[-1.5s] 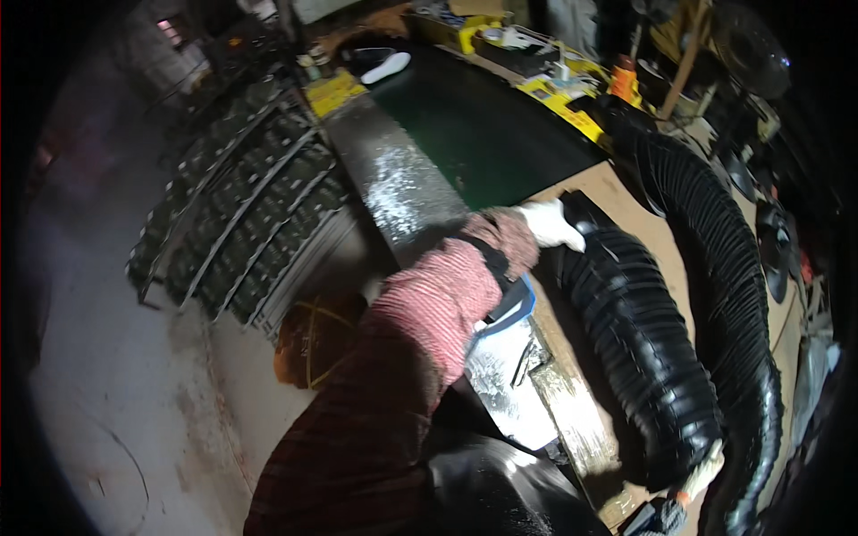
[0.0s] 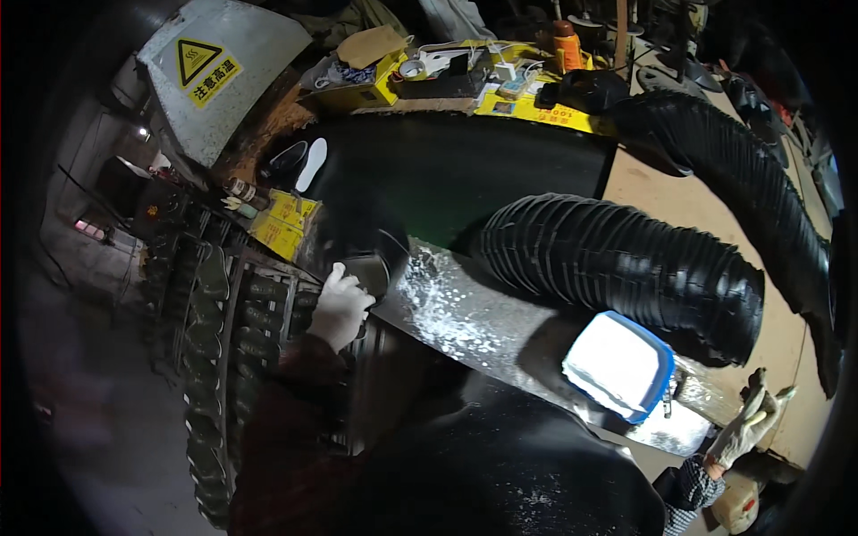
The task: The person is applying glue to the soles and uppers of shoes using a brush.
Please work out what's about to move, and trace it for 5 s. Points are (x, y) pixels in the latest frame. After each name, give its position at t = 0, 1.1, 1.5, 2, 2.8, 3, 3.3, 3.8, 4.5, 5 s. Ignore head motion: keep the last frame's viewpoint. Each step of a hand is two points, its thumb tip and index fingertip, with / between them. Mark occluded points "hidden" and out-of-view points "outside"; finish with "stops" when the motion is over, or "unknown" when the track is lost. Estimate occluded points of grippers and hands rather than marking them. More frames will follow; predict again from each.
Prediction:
wooden glue brush: (753, 389) (460, 263) (458, 267) (445, 318) (635, 423) (650, 409) (618, 434) (450, 299) (455, 357) (456, 341)
black shoe upper: (365, 248) (394, 252) (394, 252) (394, 252) (418, 231) (408, 248) (406, 311) (382, 305) (390, 298) (389, 293)
left hand: (365, 310)/(367, 301) (420, 426)/(423, 429) (393, 376)/(396, 378) (383, 382)/(387, 382) (364, 221)/(375, 213) (384, 264)/(394, 257) (401, 321)/(404, 325) (388, 320)/(395, 313) (383, 299)/(394, 308) (379, 304)/(390, 299)
right hand: (759, 396)/(763, 391) (453, 299)/(453, 288) (444, 288)/(451, 275) (427, 345)/(434, 330) (646, 427)/(653, 418) (651, 390)/(656, 390) (623, 430)/(627, 429) (449, 313)/(453, 302) (446, 368)/(451, 356) (462, 352)/(464, 340)

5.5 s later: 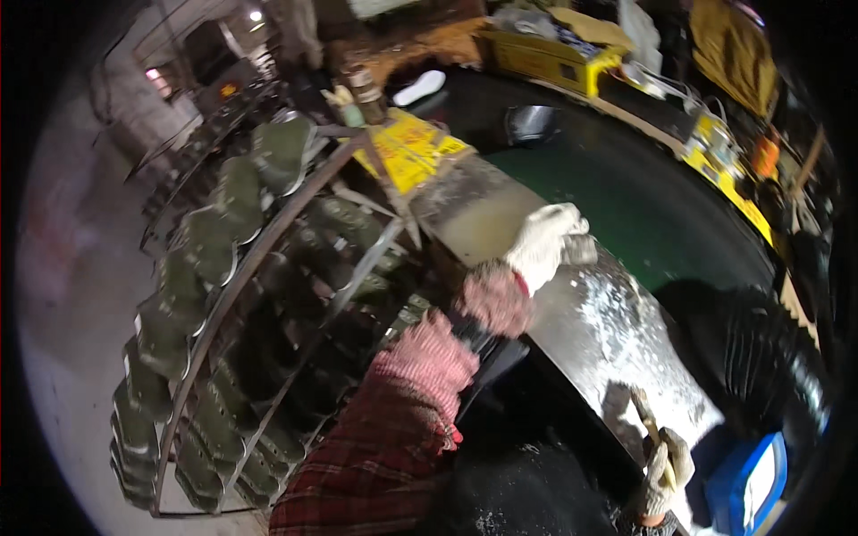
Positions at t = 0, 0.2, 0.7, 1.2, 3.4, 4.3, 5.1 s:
wooden glue brush: (650, 426) (627, 417) (571, 404) (611, 454) (560, 470) (609, 391) hidden
green shoe with white sole: (161, 335) (161, 335) (161, 335) (133, 333) (549, 368) (530, 271) (505, 91)
left hand: (554, 202)/(560, 204) (274, 157)/(251, 144) (99, 395)/(81, 387) (137, 380)/(145, 336) (497, 371)/(528, 395) (469, 269)/(510, 303) (688, 301)/(690, 310)
right hand: (661, 443)/(662, 433) (647, 431)/(647, 422) (598, 419)/(596, 412) (633, 469)/(632, 459) (586, 487)/(582, 458) (596, 426)/(603, 407) unknown

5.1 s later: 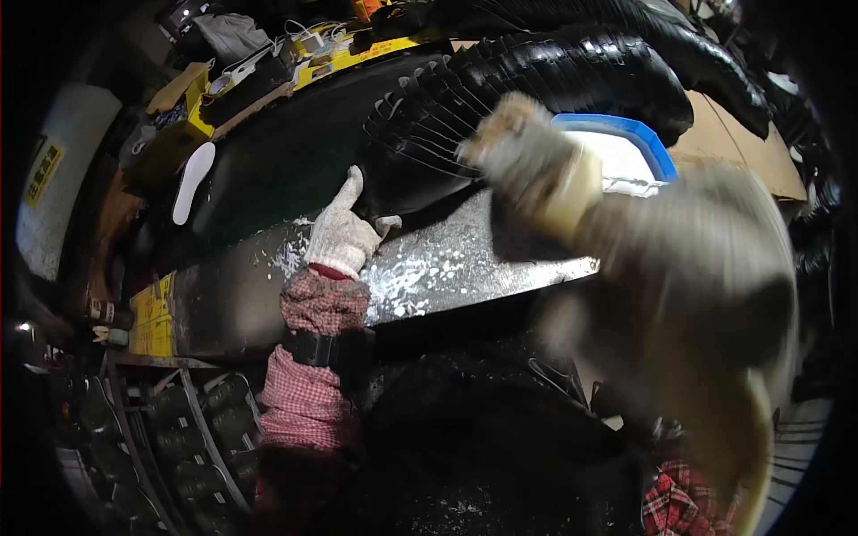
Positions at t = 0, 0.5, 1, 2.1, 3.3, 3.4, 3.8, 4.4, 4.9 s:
wooden glue brush: (590, 214) (635, 163) (490, 187) (367, 298) (374, 309) (356, 331) (381, 345) (658, 149) (377, 295)
black shoe upper: (395, 181) (297, 275) (265, 270) (298, 282) (178, 225) stops
green shoe with white sole: hidden hidden hidden hidden hidden hidden outside (262, 291) (333, 339)
left hand: (350, 174)/(368, 174) (306, 341)/(294, 324) (255, 297)/(246, 266) (272, 312)/(279, 292) (150, 506)/(134, 491) unknown
right hand: (628, 224)/(620, 163) (648, 147)/(649, 152) (544, 217)/(533, 181) (371, 305)/(366, 292) (392, 297)/(386, 287) (371, 317)/(368, 309) (403, 331)/(392, 323) (664, 143)/(664, 148) (408, 297)/(398, 277)

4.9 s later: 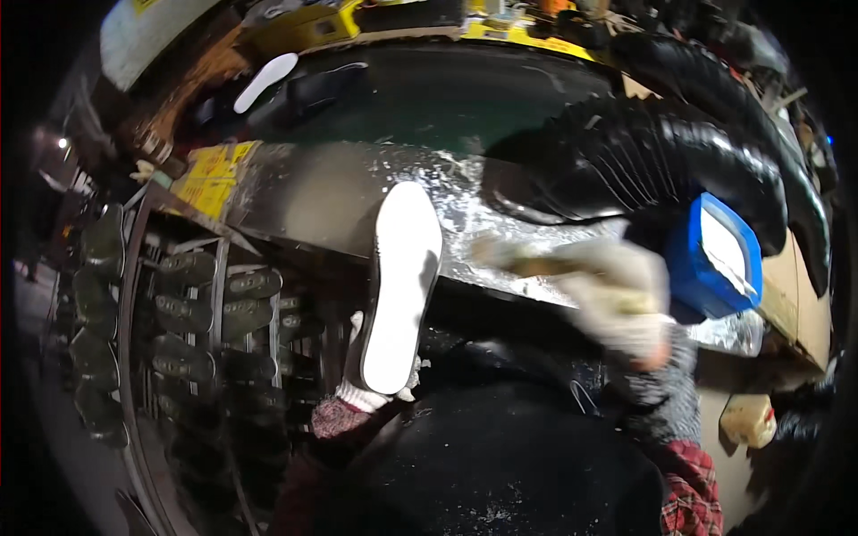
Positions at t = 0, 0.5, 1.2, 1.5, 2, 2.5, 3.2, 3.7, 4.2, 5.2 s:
wooden glue brush: (543, 265) (437, 172) (466, 324) (451, 286) (427, 269) (703, 264) (646, 229) (532, 164) (530, 271) (570, 263)
green shoe with white sole: (399, 285) (413, 292) (415, 268) (415, 286) (355, 234) (326, 83) stops
black shoe upper: hidden hidden hidden hidden hidden (562, 175) (395, 268) (384, 243) (428, 207) (334, 91)
left hand: (344, 314)/(407, 317) (360, 309)/(411, 309) (345, 294)/(389, 299) (350, 304)/(394, 303) (300, 250)/(352, 256) (514, 151)/(510, 183) (391, 304)/(392, 280) (394, 256)/(397, 235) (382, 216)/(384, 233) (363, 153)/(356, 141)
right hand: (576, 281)/(570, 259) (465, 161)/(468, 174) (491, 329)/(475, 308) (491, 273)/(479, 263) (454, 308)/(440, 284) (707, 304)/(719, 283) (669, 256)/(667, 232) (556, 167)/(547, 164) (536, 286)/(525, 268) (586, 274)/(584, 259)

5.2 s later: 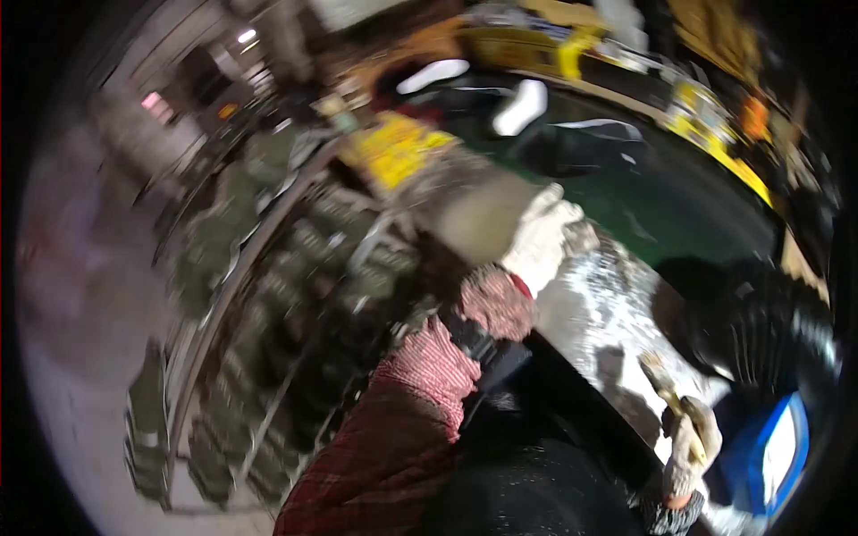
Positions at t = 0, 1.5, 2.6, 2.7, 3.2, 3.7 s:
wooden glue brush: (670, 399) hidden (579, 405) (619, 308) (530, 430) (653, 318)
green shoe with white sole: hidden (272, 250) (544, 352) (543, 346) (527, 347) (522, 343)
left hand: (559, 213)/(557, 198) (282, 336)/(305, 331) (482, 348)/(530, 374) (487, 342)/(534, 375) (488, 335)/(532, 353) (473, 340)/(517, 367)

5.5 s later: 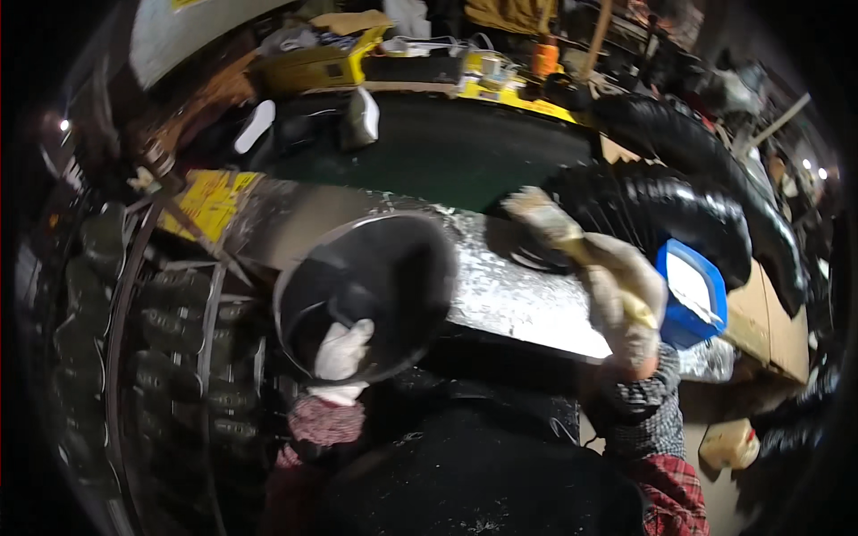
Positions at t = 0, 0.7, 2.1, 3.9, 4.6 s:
wooden glue brush: (576, 248) (329, 295) (525, 326) (720, 305) (462, 328)
black shoe upper: (365, 297) (399, 233) (387, 135) stops
green shoe with white sole: hidden hidden hidden (401, 311) (405, 337)
left hand: (363, 330)/(369, 310) (391, 300)/(391, 271) (308, 236)/(292, 210) (345, 344)/(390, 343) (365, 362)/(405, 360)
right hand: (595, 259)/(592, 242) (348, 315)/(330, 276) (536, 337)/(537, 322) (729, 293)/(725, 298) (491, 285)/(484, 283)

